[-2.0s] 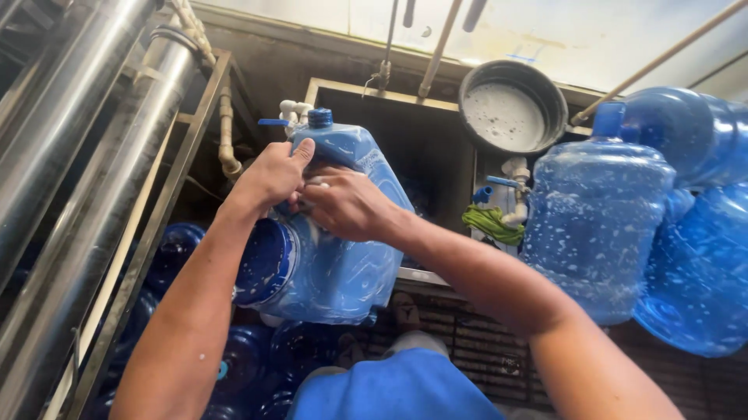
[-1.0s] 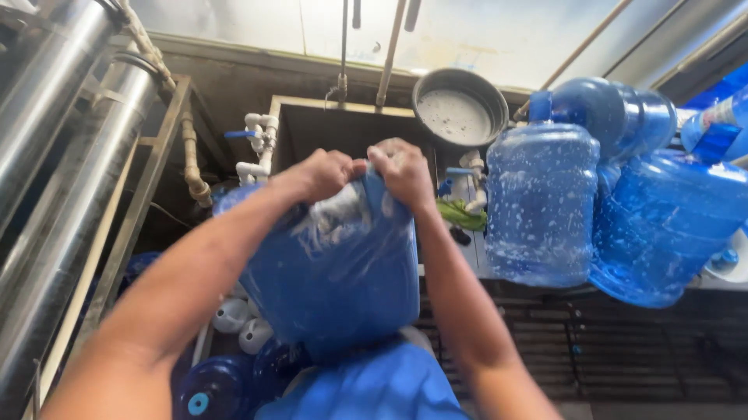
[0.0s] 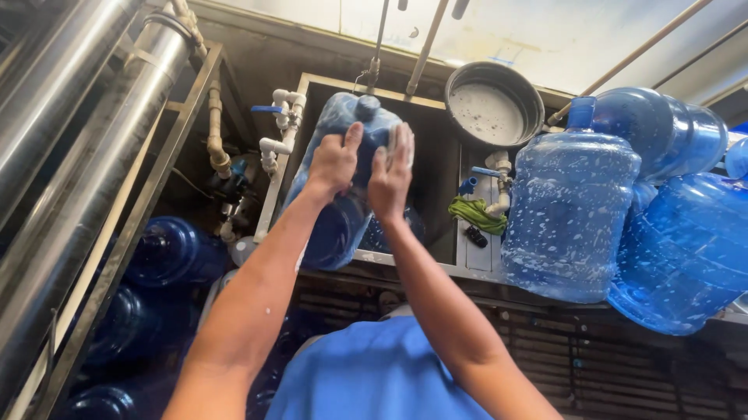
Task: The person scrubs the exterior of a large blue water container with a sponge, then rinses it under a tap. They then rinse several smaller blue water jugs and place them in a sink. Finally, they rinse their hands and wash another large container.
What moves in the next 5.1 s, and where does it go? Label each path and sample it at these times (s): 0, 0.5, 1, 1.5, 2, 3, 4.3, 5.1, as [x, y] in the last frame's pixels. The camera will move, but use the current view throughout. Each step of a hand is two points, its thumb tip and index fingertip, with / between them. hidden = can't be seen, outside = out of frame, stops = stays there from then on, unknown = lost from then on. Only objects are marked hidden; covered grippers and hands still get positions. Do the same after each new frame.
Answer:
rectangular blue water container with handle: [339, 181] [303, 210] [291, 192] [284, 186] [290, 188] [294, 196] [341, 205] [340, 197]
pale soapy sponge: [397, 142] [329, 140] [255, 154] [248, 150] [287, 151] [359, 158] [446, 218] [462, 186]
left hand: [361, 126]/[354, 164] [288, 164]/[302, 208] [217, 205]/[229, 219] [214, 216]/[218, 230] [203, 203]/[215, 222] [216, 177]/[242, 195] [344, 185]/[332, 178] [362, 184]/[363, 186]
right hand: [382, 150]/[397, 127] [295, 143]/[310, 120] [254, 167]/[240, 152] [240, 177]/[219, 161] [268, 167]/[256, 149] [348, 161]/[361, 147] [459, 206]/[435, 211] [470, 185]/[462, 170]

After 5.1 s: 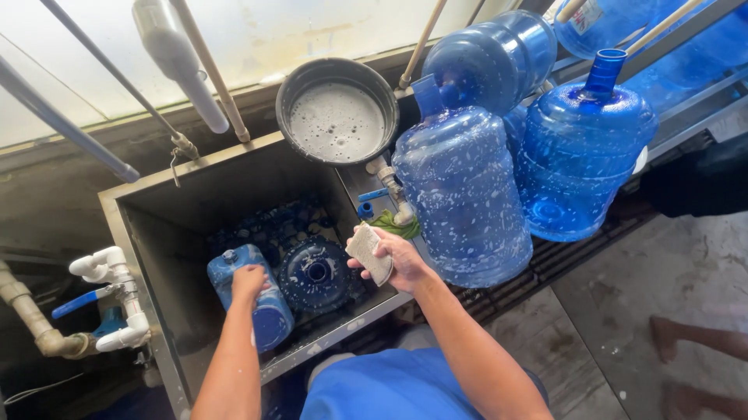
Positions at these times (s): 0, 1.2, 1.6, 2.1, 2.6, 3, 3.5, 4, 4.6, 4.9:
rectangular blue water container with handle: [250, 296] [272, 277] stops
pale soapy sponge: [369, 253] [607, 41] [661, 50] [681, 66] [644, 61] [652, 54] [651, 50] [637, 55] stops
deep blue round water jug: [581, 154] [568, 146] [591, 142] [604, 149] [586, 142] [590, 134] [587, 127] [581, 139] [580, 147] [578, 148]
light blue ribbed water jug: [491, 64] [504, 53] [530, 43] [575, 42] [569, 64] [555, 64] stops
left hand: [262, 268]/[265, 266] [469, 77]/[444, 66] [555, 42]/[535, 32] [637, 42]/[627, 6] [612, 69]/[614, 55] [494, 43]/[491, 47] [454, 34]/[453, 46] [513, 65]/[501, 60] outside outside
right hand: [378, 254]/[357, 230] [575, 79]/[574, 58] [619, 82]/[631, 59] [639, 97]/[655, 74] [614, 87]/[611, 77] [617, 78]/[632, 54] [620, 74]/[632, 49] [609, 78]/[618, 54] [607, 75]/[610, 61] [604, 78]/[607, 64]

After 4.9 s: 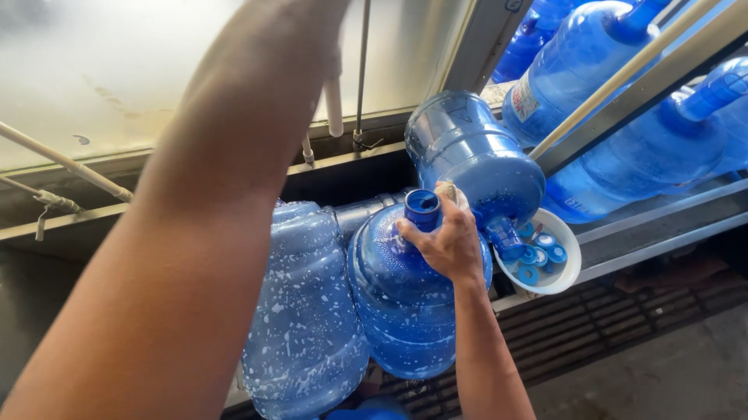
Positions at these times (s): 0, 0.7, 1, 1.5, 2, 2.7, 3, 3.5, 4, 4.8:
pale soapy sponge: [451, 195] [451, 190] [448, 189] [472, 204] [396, 303] outside outside outside [494, 273] hidden
pale blue round water jug: [302, 306] [302, 306] [302, 306] [302, 306] [302, 306] [275, 306] [269, 306] [255, 323] [198, 414] outside
deep blue round water jug: [415, 286] [415, 284] [409, 285] [425, 286] [425, 286] [425, 286] [425, 286] [425, 286] [425, 286] [394, 262]
left hand: [404, 61]/[399, 64] [351, 46]/[347, 55] [251, 111]/[252, 119] [190, 386]/[188, 384] [195, 368]/[201, 366] [277, 199]/[246, 153] [275, 211]/[253, 161] [235, 240]/[218, 206] [216, 311]/[203, 280] outside
right hand: [400, 222]/[428, 197] [401, 218]/[435, 185] [395, 217]/[425, 187] [443, 203]/[461, 176] [378, 283]/[391, 263] [325, 385]/[356, 373] [332, 387]/[346, 375] [327, 415]/[341, 399] [453, 268]/[466, 258] [375, 233]/[376, 197]

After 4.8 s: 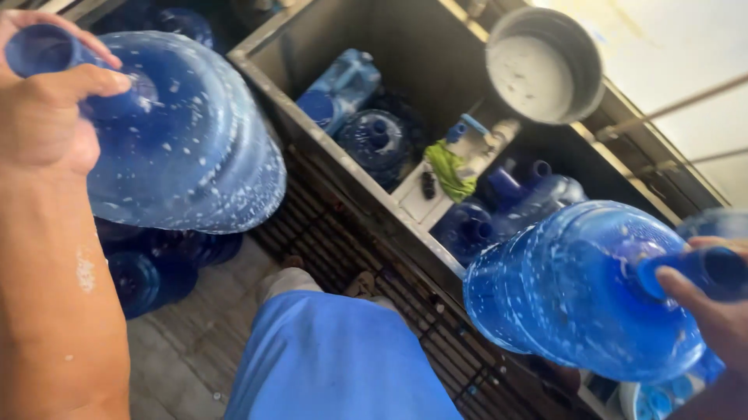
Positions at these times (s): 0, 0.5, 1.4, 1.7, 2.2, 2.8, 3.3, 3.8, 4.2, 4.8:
pale soapy sponge: hidden hidden [27, 106] [60, 122] [100, 134] [148, 149] [377, 243] [450, 350] [599, 406] outside
pale blue round water jug: [175, 134] outside outside outside outside outside hidden hidden hidden hidden
deep blue round water jug: [584, 289] [312, 146] [74, 161] [104, 167] [122, 173] [78, 190] [78, 190] hidden hidden hidden
light blue ribbed water jug: [713, 228] [713, 228] [713, 228] [713, 228] [713, 228] [713, 228] [713, 228] [713, 228] [710, 316] [722, 312]
violet-blue ribbed water jug: [535, 208] [535, 208] [535, 208] [535, 208] [535, 208] [535, 208] [535, 208] [532, 270] [523, 263] [555, 238]
left hand: [123, 93]/[76, 44] outside outside outside outside [108, 166]/[104, 160] [360, 231]/[368, 221] [457, 219]/[471, 204] [442, 206]/[458, 197] [521, 227]/[523, 210]
right hand: [666, 270]/[698, 254] [347, 119]/[351, 60] [4, 152]/[1, 123] [39, 161]/[39, 134] [67, 164]/[69, 132] [136, 158]/[149, 112] [368, 242]/[376, 229] [481, 351]/[491, 345] [663, 419]/outside outside

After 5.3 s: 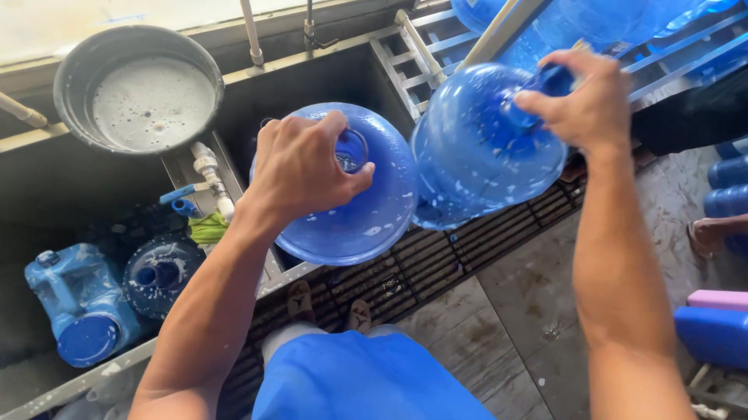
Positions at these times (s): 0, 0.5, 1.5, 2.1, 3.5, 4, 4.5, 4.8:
pale soapy sponge: [581, 51] [582, 89] [658, 253] [506, 268] [399, 241] [376, 249] [381, 251] [369, 244]
light blue ribbed water jug: [485, 142] [487, 154] [559, 254] [473, 257] [437, 246] stops
violet-blue ribbed water jug: [345, 184] [372, 198] [524, 193] [424, 272] [380, 272] stops
left hand: [369, 166]/[339, 141] [412, 188]/[378, 157] [500, 220]/[497, 179] [428, 298]/[432, 277] [362, 188]/[365, 185] [321, 51]/[351, 74] [330, 48]/[334, 58] [332, 56]/[337, 71]
right hand: [523, 96]/[543, 70] [518, 112]/[534, 102] [605, 251]/[619, 252] [479, 267]/[494, 261] [398, 232]/[402, 226] [374, 246]/[375, 239] [382, 242]/[382, 237] [368, 237]/[368, 232]

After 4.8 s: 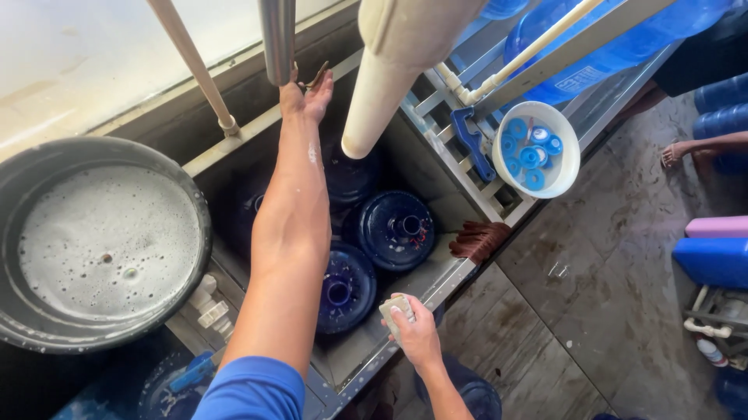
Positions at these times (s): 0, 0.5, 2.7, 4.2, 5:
pale soapy sponge: [396, 313] [401, 316] hidden outside outside
left hand: [290, 66]/[299, 79] [287, 126]/[308, 116] [303, 71]/[310, 73] outside outside

